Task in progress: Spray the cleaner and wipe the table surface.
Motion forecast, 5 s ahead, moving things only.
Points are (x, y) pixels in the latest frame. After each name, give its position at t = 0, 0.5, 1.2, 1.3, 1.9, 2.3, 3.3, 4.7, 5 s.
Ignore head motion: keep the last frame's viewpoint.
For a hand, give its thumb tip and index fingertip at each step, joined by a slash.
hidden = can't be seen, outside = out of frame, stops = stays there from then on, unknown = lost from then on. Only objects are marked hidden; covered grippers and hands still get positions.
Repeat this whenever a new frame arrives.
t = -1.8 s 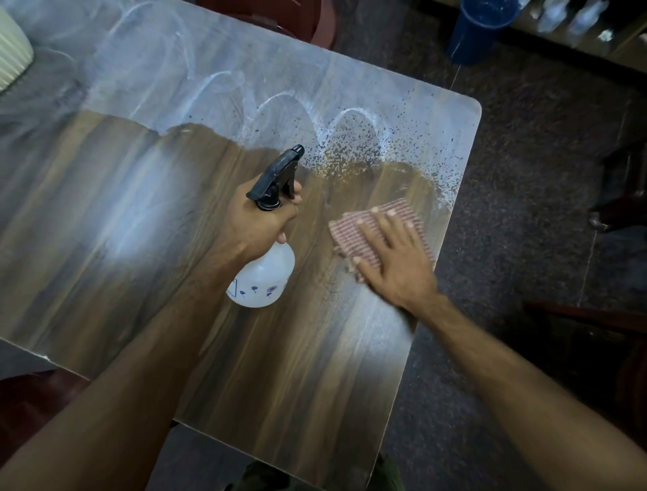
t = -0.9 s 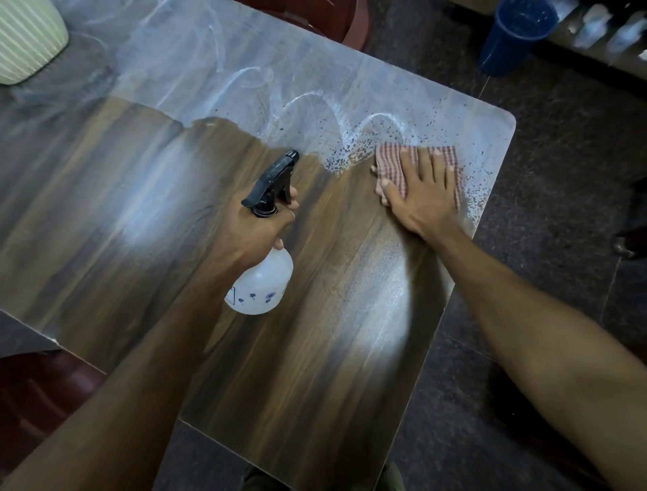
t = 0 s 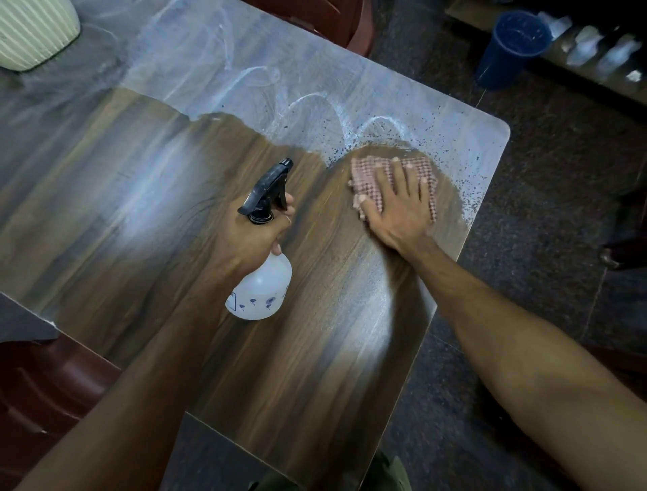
white spray bottle with black trigger: (261, 249) (255, 298) (290, 342) (291, 321) (326, 217) (377, 202) (363, 172) (303, 144) (286, 148)
red and white checkered cloth: (393, 189) (415, 236) (420, 242) (422, 232) (424, 205) (425, 205) (446, 129) (369, 121) (398, 152)
left hand: (283, 218)/(290, 202) (278, 259)/(287, 242) (309, 292)/(315, 280) (308, 270)/(310, 258) (335, 172)/(333, 170) (416, 167)/(397, 169) (384, 142)/(388, 123) (311, 109)/(308, 89) (292, 115)/(286, 95)
right hand: (363, 195)/(382, 169) (388, 245)/(402, 212) (392, 251)/(404, 216) (396, 241)/(406, 207) (403, 220)/(408, 187) (402, 220)/(407, 189) (423, 138)/(432, 110) (350, 139)/(350, 108) (389, 174)/(379, 143)

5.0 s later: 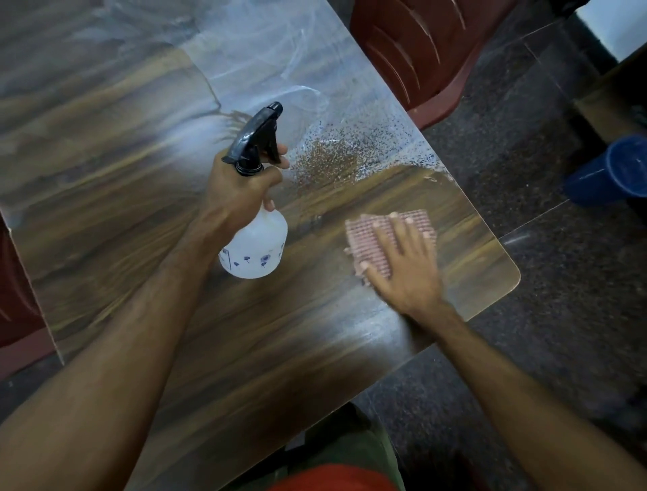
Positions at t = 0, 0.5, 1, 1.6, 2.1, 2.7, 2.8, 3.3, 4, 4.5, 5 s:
white spray bottle with black trigger: (254, 202) (230, 213) (202, 211) (193, 209) (201, 221) (230, 238) (229, 242) (237, 268) (344, 231) (342, 207) (355, 168)
red and white checkered cloth: (390, 245) (328, 199) (380, 141) (386, 142) (322, 227) (338, 228) (351, 250) (403, 241) (408, 191) (403, 153) (370, 111)
left hand: (276, 175)/(280, 153) (249, 185)/(255, 164) (221, 180)/(226, 157) (212, 179)/(211, 148) (218, 189)/(221, 165) (247, 206)/(253, 187) (250, 209)/(255, 186) (262, 230)/(266, 211) (346, 194)/(345, 169) (332, 171)/(333, 142) (346, 137)/(342, 110)
right hand: (366, 262)/(379, 224) (300, 215)/(316, 177) (349, 143)/(375, 120) (355, 148)/(380, 123) (305, 252)/(309, 213) (315, 251)/(323, 210) (330, 275)/(335, 233) (374, 253)/(395, 215) (395, 216)/(387, 176) (388, 174)/(379, 139) (361, 134)/(347, 103)

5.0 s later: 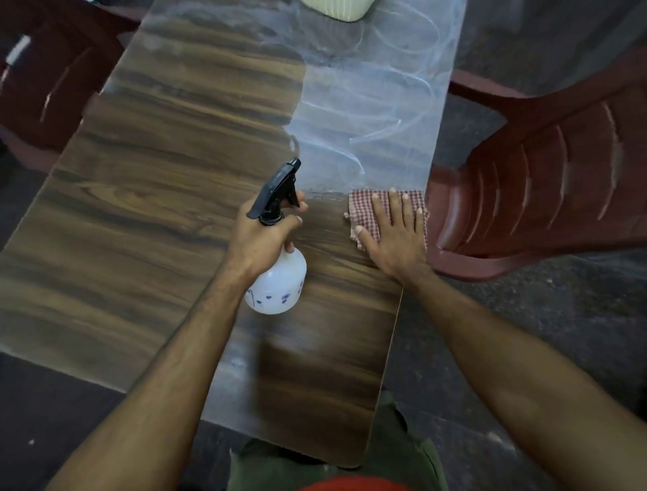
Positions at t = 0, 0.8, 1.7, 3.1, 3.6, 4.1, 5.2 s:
white spray bottle with black trigger: (275, 246) (278, 267) (222, 255) (294, 225) (253, 264) (260, 216) (293, 200)
red and white checkered cloth: (387, 220) (365, 210) (346, 241) hidden (317, 233) (326, 233) (392, 163)
left hand: (294, 219)/(302, 199) (286, 231)/(287, 212) (234, 220)/(234, 199) (318, 192)/(318, 185) (279, 229)/(277, 227) (283, 179)/(282, 172) (313, 169)/(316, 152)
right hand: (361, 229)/(378, 199) (344, 228)/(349, 192) (333, 264)/(331, 227) unknown

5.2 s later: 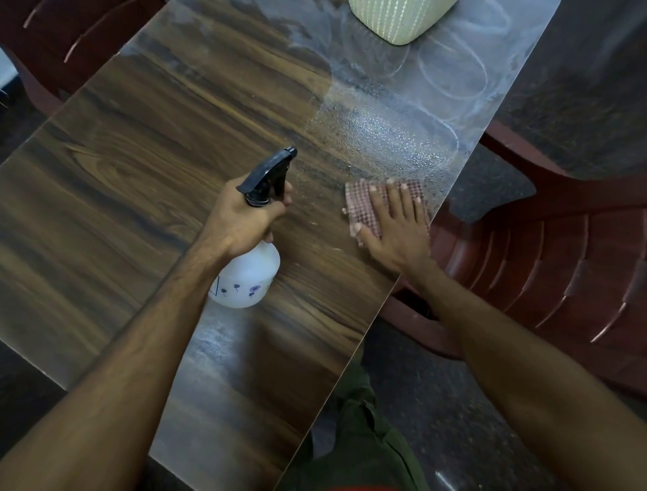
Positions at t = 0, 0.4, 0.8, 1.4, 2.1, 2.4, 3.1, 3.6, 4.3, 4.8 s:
white spray bottle with black trigger: (251, 237) (243, 236) (237, 236) (211, 229) (208, 211) (215, 199) (253, 183) (284, 178) (323, 173) (328, 169)
red and white checkered cloth: (386, 211) (375, 237) (353, 211) (324, 170) (282, 181) (291, 200) (409, 140) (375, 199) (419, 183) (398, 182)
left hand: (283, 208)/(291, 191) (271, 204)/(277, 185) (258, 202)/(265, 183) (227, 194)/(231, 176) (222, 177)/(226, 158) (230, 166)/(233, 146) (267, 151)/(272, 133) (299, 148)/(307, 128) (341, 144)/(349, 128) (345, 139)/(353, 121)
right hand: (359, 225)/(375, 191) (357, 259)/(362, 221) (330, 230)/(341, 195) (298, 188)/(311, 153) (259, 203)/(257, 171) (277, 225)/(267, 198) (383, 147)/(391, 119) (356, 223)/(351, 194) (401, 197)/(397, 169) (379, 200)/(375, 171)

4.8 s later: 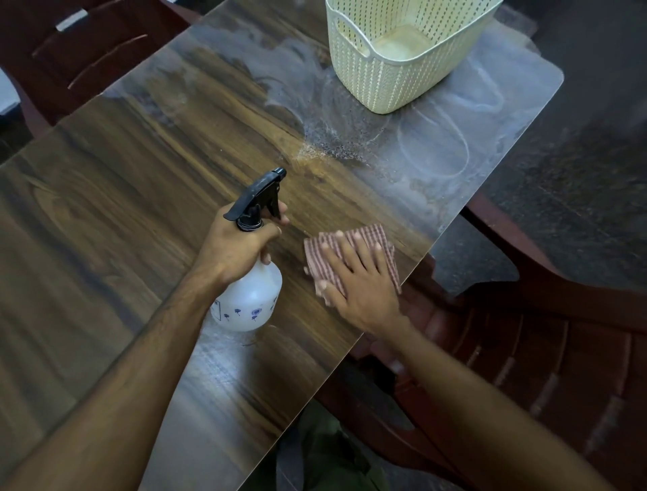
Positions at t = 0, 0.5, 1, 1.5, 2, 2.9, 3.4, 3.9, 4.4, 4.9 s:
white spray bottle with black trigger: (249, 259) (239, 253) (217, 237) (193, 230) (195, 236) (227, 240) (243, 254) (249, 268) (256, 340) (348, 453)
red and white checkered cloth: (351, 262) (382, 185) (384, 173) (347, 200) (295, 180) (333, 249) (370, 196) (392, 225) (397, 223) (420, 258)
left hand: (275, 227)/(284, 211) (264, 222)/(272, 206) (242, 206)/(250, 191) (218, 199)/(225, 184) (218, 205)/(224, 189) (251, 210)/(257, 193) (265, 223)/(274, 207) (272, 236)/(281, 218) (280, 299)/(289, 281) (378, 391)/(395, 380)
right hand: (326, 280)/(330, 245) (349, 184)/(368, 160) (354, 170)/(373, 148) (323, 209)/(334, 178) (273, 196)/(278, 166) (310, 270)/(309, 238) (338, 203)/(353, 173) (366, 232)/(373, 205) (375, 224)/(374, 208) (430, 261)/(419, 242)

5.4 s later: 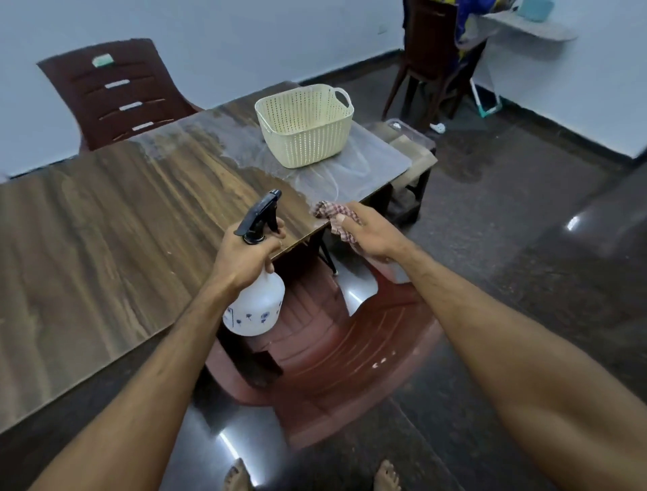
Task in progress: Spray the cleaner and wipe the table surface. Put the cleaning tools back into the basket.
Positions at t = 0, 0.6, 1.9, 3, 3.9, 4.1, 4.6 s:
white spray bottle with black trigger: (254, 270) (387, 236) (424, 159) (304, 70) (292, 126) stops
red and white checkered cloth: (337, 220) (460, 213) (434, 138) (316, 67) (325, 127) stops
left hand: (276, 240)/(282, 229) (400, 205)/(402, 194) (414, 139)/(413, 126) (302, 46)/(293, 49) (300, 121)/(283, 121) (295, 135)/(284, 126) (262, 121)/(255, 120)
right hand: (338, 217)/(334, 218) (457, 200)/(445, 196) (430, 138)/(418, 141) (312, 70)/(307, 75) (316, 132)/(308, 135) (315, 99)/(307, 100) (334, 97)/(337, 93)

